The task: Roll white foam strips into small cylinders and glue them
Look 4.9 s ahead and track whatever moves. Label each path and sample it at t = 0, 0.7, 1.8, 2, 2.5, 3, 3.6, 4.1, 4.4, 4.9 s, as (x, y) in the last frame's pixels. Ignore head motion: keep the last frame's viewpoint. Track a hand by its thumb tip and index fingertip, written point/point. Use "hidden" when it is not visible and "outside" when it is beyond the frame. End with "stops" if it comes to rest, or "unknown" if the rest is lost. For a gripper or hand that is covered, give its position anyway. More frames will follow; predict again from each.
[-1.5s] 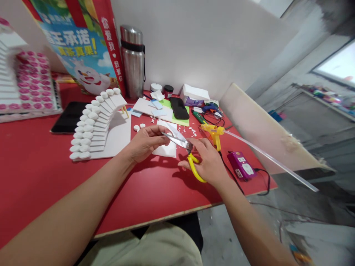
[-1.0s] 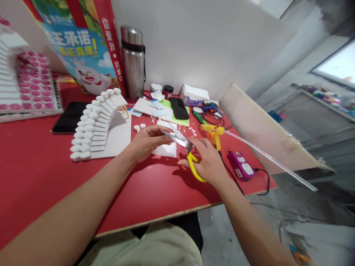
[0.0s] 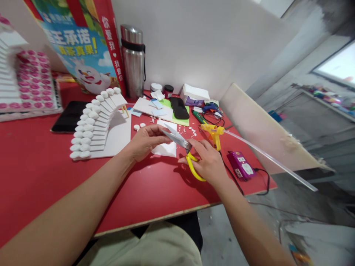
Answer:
yellow-handled scissors: (189, 151) (195, 148) (193, 162) stops
small white rolled cylinder: (171, 136) (172, 137) (166, 134) (167, 135) (167, 135) (167, 134) (141, 137) stops
left hand: (173, 140)/(169, 134) (174, 140)/(173, 133) (172, 136)/(171, 134) (171, 138)/(171, 135) (169, 137)/(170, 134) (168, 137)/(169, 134) (142, 138)/(140, 138) (145, 136)/(145, 134) (133, 116)/(132, 114) (150, 125)/(150, 123)
right hand: (181, 157)/(187, 140) (188, 149)/(194, 141) (167, 133)/(167, 135) (166, 134)/(168, 137) (165, 134)/(169, 138) (169, 128)/(169, 136) (175, 128)/(171, 131) (166, 138)/(165, 138) (162, 150)/(161, 148) (164, 145)/(163, 146)

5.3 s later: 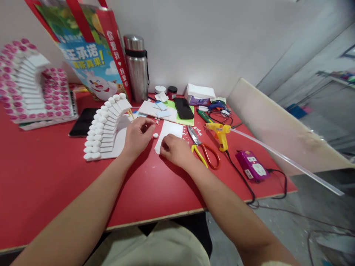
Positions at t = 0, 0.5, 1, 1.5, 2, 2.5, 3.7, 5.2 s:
thin white sheet: (169, 134) (170, 133) (169, 140) (169, 140) (169, 140) (169, 140) (171, 143) (167, 145)
left hand: (154, 125)/(154, 125) (157, 127)/(157, 127) (157, 128)/(158, 129) (162, 133)/(163, 134) (170, 153)/(169, 156) (168, 148)/(168, 150) (157, 126)/(156, 126) (168, 139)/(171, 130)
right hand: (161, 147)/(163, 147) (161, 146)/(162, 147) (175, 136)/(174, 127) (180, 128)/(179, 126) (185, 120)/(184, 124) (180, 126)/(181, 131) (170, 141)/(169, 144) (176, 126)/(173, 127)

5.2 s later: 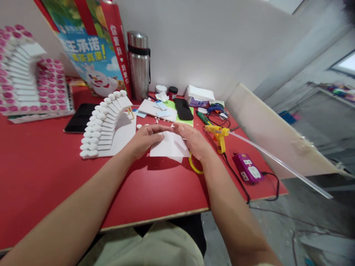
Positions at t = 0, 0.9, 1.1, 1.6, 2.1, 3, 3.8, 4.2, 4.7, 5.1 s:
thin white sheet: (170, 146) (175, 147) (176, 146) (175, 146) (175, 148) (178, 145) (172, 138) (172, 141) (173, 143) (177, 144)
left hand: (169, 139)/(172, 131) (168, 131)/(164, 131) (163, 128)/(164, 128) (160, 126)/(165, 126) (167, 130)/(162, 138) (165, 132)/(164, 132) (158, 127)/(157, 125) (167, 138)/(167, 135) (164, 132)/(164, 129) (163, 136)/(162, 132)
right hand: (177, 126)/(174, 128) (172, 134)/(172, 130) (176, 133)/(174, 126) (179, 135)/(172, 135) (174, 136)/(168, 131) (177, 138)/(173, 136) (190, 122)/(188, 125) (168, 140)/(164, 140) (172, 138)/(165, 132) (180, 129)/(173, 128)

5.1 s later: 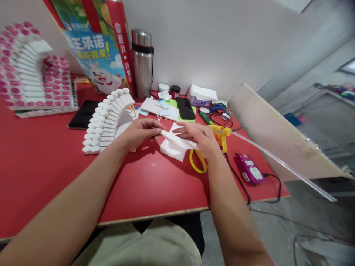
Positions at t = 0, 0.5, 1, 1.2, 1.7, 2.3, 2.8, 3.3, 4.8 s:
thin white sheet: (177, 141) (179, 149) (183, 154) (184, 154) (186, 154) (176, 143) (183, 153) (170, 144) (179, 151)
left hand: (165, 133)/(164, 130) (165, 134)/(163, 132) (171, 141)/(170, 139) (171, 140)/(169, 138) (170, 135)/(171, 139) (170, 141)/(163, 149) (170, 141)/(166, 146) (168, 138)/(165, 144) (169, 132)/(167, 138)
right hand: (182, 127)/(174, 126) (170, 149)/(169, 149) (165, 140)/(169, 146) (168, 140)/(172, 145) (172, 136)/(174, 141) (170, 142)/(173, 148) (172, 139)/(176, 146) (170, 141)/(169, 143) (173, 128)/(171, 142)

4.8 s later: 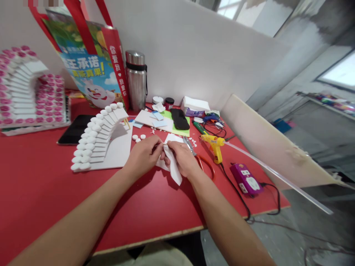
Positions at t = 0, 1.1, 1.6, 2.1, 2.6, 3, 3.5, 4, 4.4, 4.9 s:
thin white sheet: (173, 164) (175, 166) (179, 168) (180, 168) (179, 166) (176, 168) (175, 162) (173, 164) (173, 161) (173, 165)
left hand: (163, 145)/(161, 151) (164, 146)/(163, 152) (161, 150)/(165, 149) (163, 151)/(168, 147) (166, 146)/(171, 149) (164, 144)/(172, 145) (165, 143)/(166, 144) stops
right hand: (166, 141)/(165, 155) (166, 144)/(169, 149) (167, 144)/(170, 149) (168, 143)/(171, 148) (167, 143)/(169, 148) (165, 144)/(165, 149) (167, 142)/(168, 145) (166, 141)/(169, 146) (166, 142)/(167, 144) (164, 143)/(169, 149)

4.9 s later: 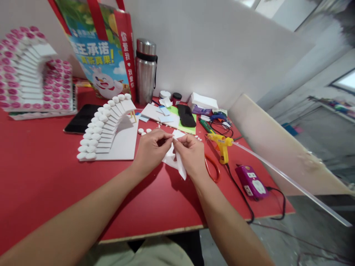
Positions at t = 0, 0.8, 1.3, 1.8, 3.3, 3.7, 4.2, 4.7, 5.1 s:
thin white sheet: (180, 162) (183, 159) (182, 161) (175, 156) (176, 155) (178, 153) (181, 155) (178, 148) (183, 150)
left hand: (172, 138)/(174, 141) (174, 139)/(181, 139) (173, 140)/(179, 141) (174, 141)/(175, 144) (174, 138)/(176, 139) (175, 140)/(181, 139) (176, 142)/(179, 142) (177, 141)/(175, 142) (174, 138)/(172, 139)
right hand: (171, 139)/(176, 145) (175, 138)/(177, 141) (173, 140)/(174, 144) (174, 142)/(177, 146) (175, 139)/(176, 146) (177, 138)/(176, 145) (176, 140)/(174, 146) (177, 141)/(178, 145) (184, 131)/(175, 137)

